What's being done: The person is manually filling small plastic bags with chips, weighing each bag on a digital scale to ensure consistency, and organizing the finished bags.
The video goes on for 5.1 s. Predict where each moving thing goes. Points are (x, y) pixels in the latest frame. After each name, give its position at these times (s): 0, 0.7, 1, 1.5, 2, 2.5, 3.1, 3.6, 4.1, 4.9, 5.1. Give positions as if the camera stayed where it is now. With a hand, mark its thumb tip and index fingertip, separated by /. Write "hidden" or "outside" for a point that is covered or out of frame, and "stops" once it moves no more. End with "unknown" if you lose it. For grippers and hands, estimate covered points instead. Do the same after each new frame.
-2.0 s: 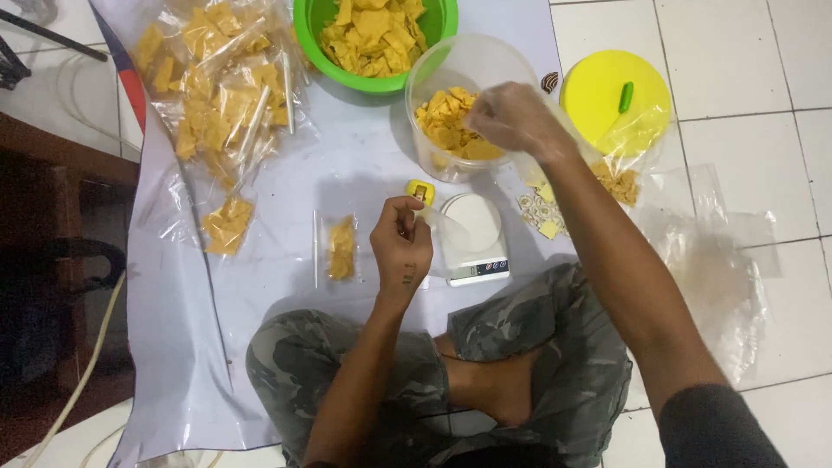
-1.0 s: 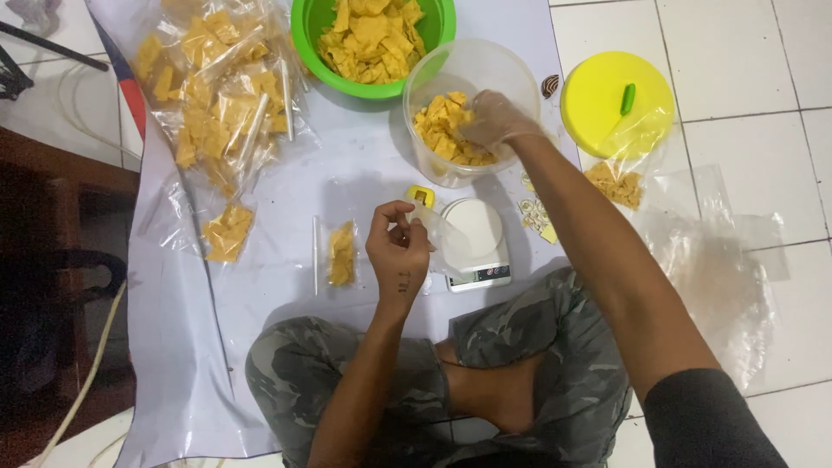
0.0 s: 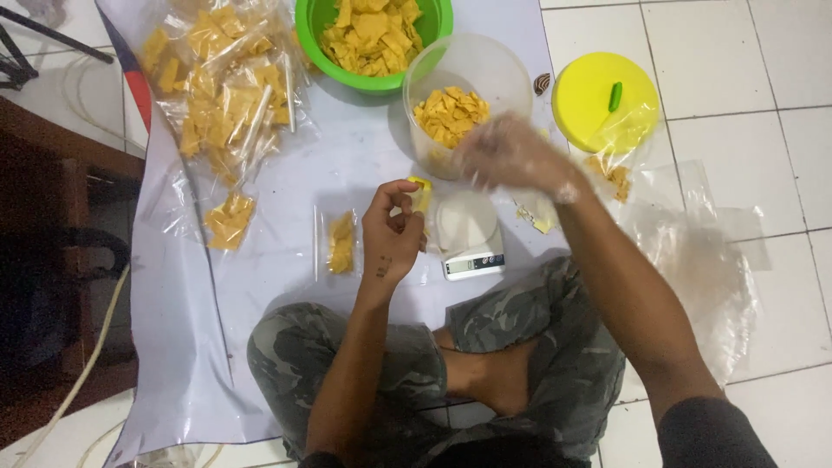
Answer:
small clear plastic bag: (445, 218) (423, 226) (426, 221) (430, 220) (448, 235) (449, 241) (452, 240) (459, 222) (466, 212) (467, 232) (467, 232)
handful of yellow chips: hidden hidden hidden (444, 115) (456, 238) (462, 239) hidden hidden hidden hidden hidden
left hand: (413, 217)/(416, 190) (389, 207)/(387, 181) (392, 207)/(390, 181) (399, 207)/(392, 176) (407, 210)/(406, 188) (410, 232)/(412, 203) (414, 238)/(414, 202) (424, 229)/(426, 200) (440, 232)/(441, 221) (451, 283)/(434, 252) (455, 288)/(432, 253)
right hand: (464, 155)/(459, 157) (451, 146)/(450, 126) (432, 126)/(428, 106) (455, 103)/(459, 109) (455, 216)/(443, 209) (457, 213)/(450, 209) (479, 132)/(481, 143) (494, 208)/(483, 203) (515, 196)/(504, 189) (500, 275)/(505, 248) (502, 278)/(507, 250)

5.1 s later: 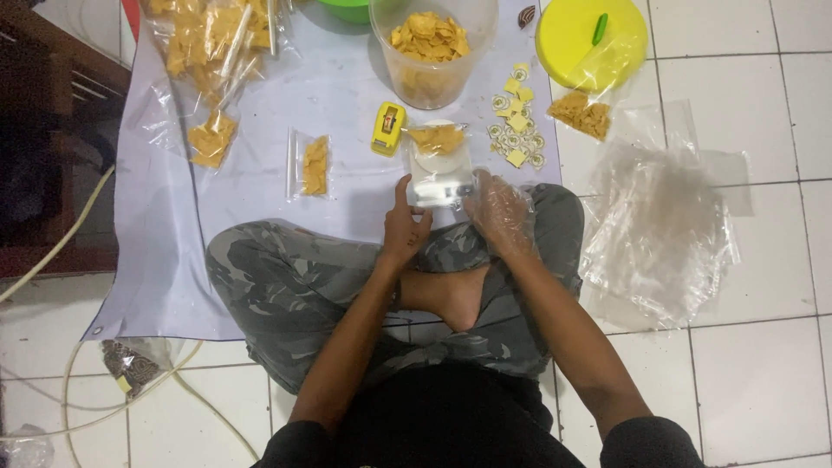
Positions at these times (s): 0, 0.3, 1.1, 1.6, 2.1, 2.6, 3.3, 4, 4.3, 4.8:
small clear plastic bag: (438, 153) (438, 153) (408, 204) (351, 142) (340, 128) (342, 133) (338, 127) (341, 132) stops
left hand: (427, 209)/(407, 175) (429, 213)/(405, 176) (371, 165)/(415, 188) (319, 136)/(338, 125) (310, 129)/(333, 126) (312, 133)/(331, 131) (307, 127)/(328, 125) (310, 130)/(332, 131) stops
right hand: (472, 202)/(479, 175) (468, 203)/(477, 171) (417, 158)/(414, 160) (432, 9)/outside (431, 89)/(431, 65) (415, 59)/(426, 40) (441, 50)/(456, 38) (443, 59)/(436, 35) (434, 56)/(430, 56) (437, 61)/(446, 64)

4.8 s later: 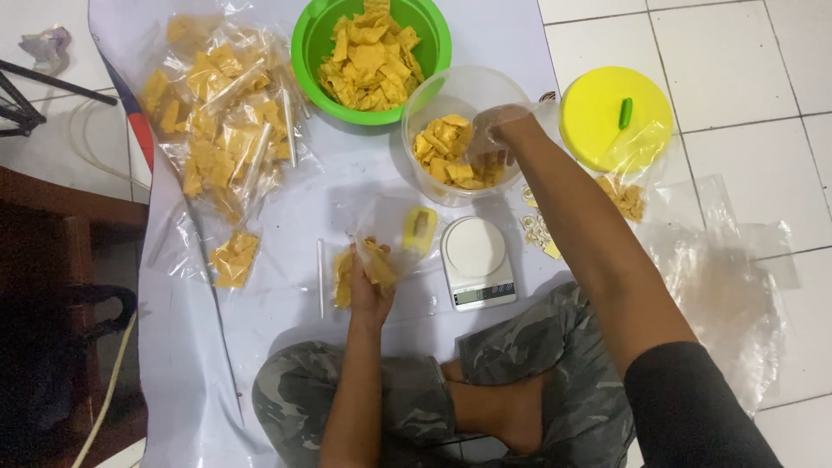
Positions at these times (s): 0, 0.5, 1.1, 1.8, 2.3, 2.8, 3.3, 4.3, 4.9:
small clear plastic bag: (382, 248) (381, 250) (403, 248) (465, 272) (482, 249) (481, 249) (494, 317) (512, 379) (557, 437)
left hand: (348, 248)/(368, 244) (349, 246)/(371, 240) (361, 248)/(390, 236) (443, 273)/(432, 262) (442, 271)/(421, 257) (428, 288)/(416, 276) (509, 339)/(451, 288) (446, 373)/(466, 349) (584, 449)/(557, 429)
right hand: (473, 162)/(481, 160) (474, 127)/(469, 118) (446, 234)/(464, 227) (520, 247)/(509, 240) (532, 247)/(530, 211) (537, 241)/(534, 213) (524, 292)/(529, 315) (571, 385)/(542, 368) (584, 427)/(580, 413)

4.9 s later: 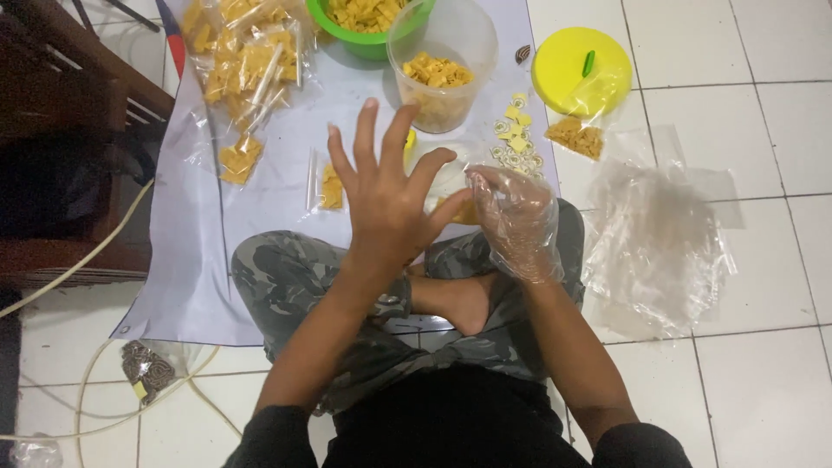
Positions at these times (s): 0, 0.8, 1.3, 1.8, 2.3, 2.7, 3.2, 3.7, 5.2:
left hand: (472, 190)/(447, 158) (441, 138)/(443, 140) (405, 163)/(418, 165) (417, 173)/(427, 161) (407, 175)/(421, 181) (419, 175)/(427, 164) (415, 181)/(430, 169) (416, 169)/(427, 162) (410, 171)/(422, 163)
right hand: (476, 182)/(474, 172) (472, 196)/(467, 195) (499, 169)/(489, 175) (506, 166)/(501, 159) (531, 170)/(502, 178) (505, 169)/(505, 161) (507, 177)/(505, 167) (508, 156)/(506, 148) (503, 166)/(507, 157)

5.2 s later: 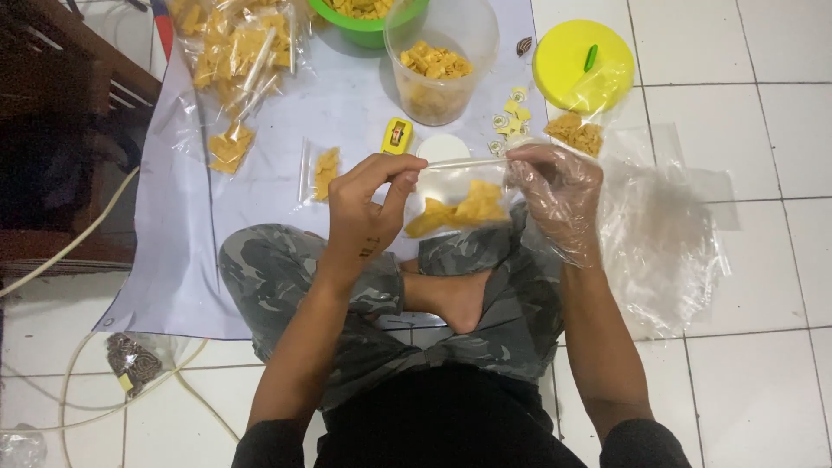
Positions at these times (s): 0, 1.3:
right hand: (508, 163)/(512, 155) (515, 185)/(515, 180)

